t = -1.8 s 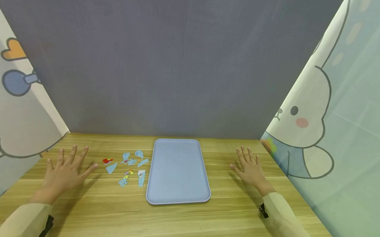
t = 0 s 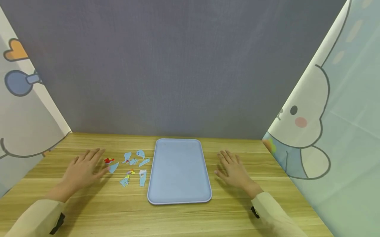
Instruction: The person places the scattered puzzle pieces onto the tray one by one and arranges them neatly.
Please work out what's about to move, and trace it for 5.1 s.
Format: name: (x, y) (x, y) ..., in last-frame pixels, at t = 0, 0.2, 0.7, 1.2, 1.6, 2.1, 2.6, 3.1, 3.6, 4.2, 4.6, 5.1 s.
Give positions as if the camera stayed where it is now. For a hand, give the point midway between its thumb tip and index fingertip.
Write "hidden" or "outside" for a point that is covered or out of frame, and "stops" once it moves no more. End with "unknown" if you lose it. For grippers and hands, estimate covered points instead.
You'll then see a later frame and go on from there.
light blue triangular puzzle piece: (113, 168) (113, 168) (113, 168) (113, 168) (113, 168) (113, 167) (113, 167) (117, 164) (126, 160) (139, 160) (149, 158) (157, 156)
left hand: (102, 160) (103, 163) (107, 170) (108, 174) (109, 174) (109, 172) (110, 172) (112, 169) (122, 165) (139, 164) (147, 163) (154, 160)
right hand: (217, 165) (215, 167) (210, 173) (206, 179) (205, 181) stops

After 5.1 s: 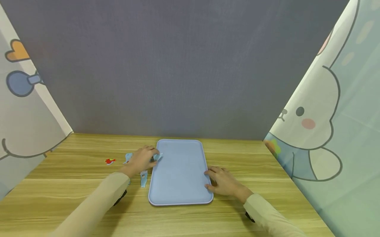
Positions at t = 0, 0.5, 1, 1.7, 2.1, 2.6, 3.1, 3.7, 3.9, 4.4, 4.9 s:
light blue triangular puzzle piece: (158, 157) (161, 151) (164, 148) stops
left hand: (155, 161) (159, 156) (161, 152) (164, 151) (164, 151) (165, 151) (162, 151) (155, 153) (154, 154) (150, 159) (147, 164)

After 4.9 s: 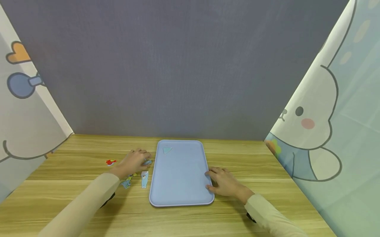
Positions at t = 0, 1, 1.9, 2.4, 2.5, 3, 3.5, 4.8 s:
light blue narrow strip puzzle piece: (147, 163) (147, 163) (147, 163) (147, 162) (147, 161) (149, 158) (157, 158) (175, 151)
left hand: (147, 165) (145, 168) (145, 168) (144, 168) (144, 167) (146, 163) (154, 161) (174, 155)

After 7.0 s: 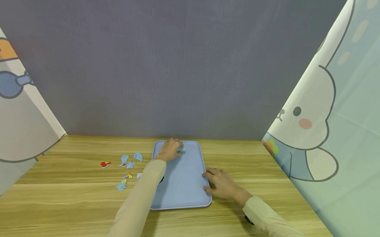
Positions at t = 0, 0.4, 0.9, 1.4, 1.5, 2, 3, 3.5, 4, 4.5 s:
left hand: (180, 153) (180, 152) (180, 150) (180, 149) (180, 149) (174, 151) (158, 159) (148, 160) (138, 161) (136, 160)

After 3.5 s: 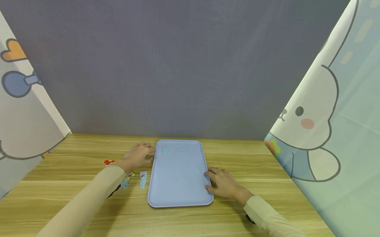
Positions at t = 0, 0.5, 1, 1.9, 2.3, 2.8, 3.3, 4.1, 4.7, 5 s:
light blue curved puzzle piece with dark spot: (141, 155) (141, 155) (141, 155) (141, 155) (141, 155) (141, 155) (140, 155) (141, 153) (149, 154) (153, 156)
left hand: (151, 158) (141, 160) (139, 159) (139, 158) (138, 158) (138, 158) (137, 159) (137, 157) (146, 158) (150, 159)

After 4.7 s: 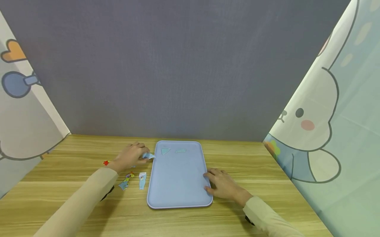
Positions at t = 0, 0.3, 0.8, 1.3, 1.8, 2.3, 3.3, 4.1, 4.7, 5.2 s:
light blue curved puzzle piece with dark spot: (148, 155) (153, 157) (159, 159) (163, 159) stops
left hand: (145, 159) (149, 160) (156, 163) (160, 164) (161, 163) (161, 164) (153, 165) (145, 175) (141, 181) (140, 181)

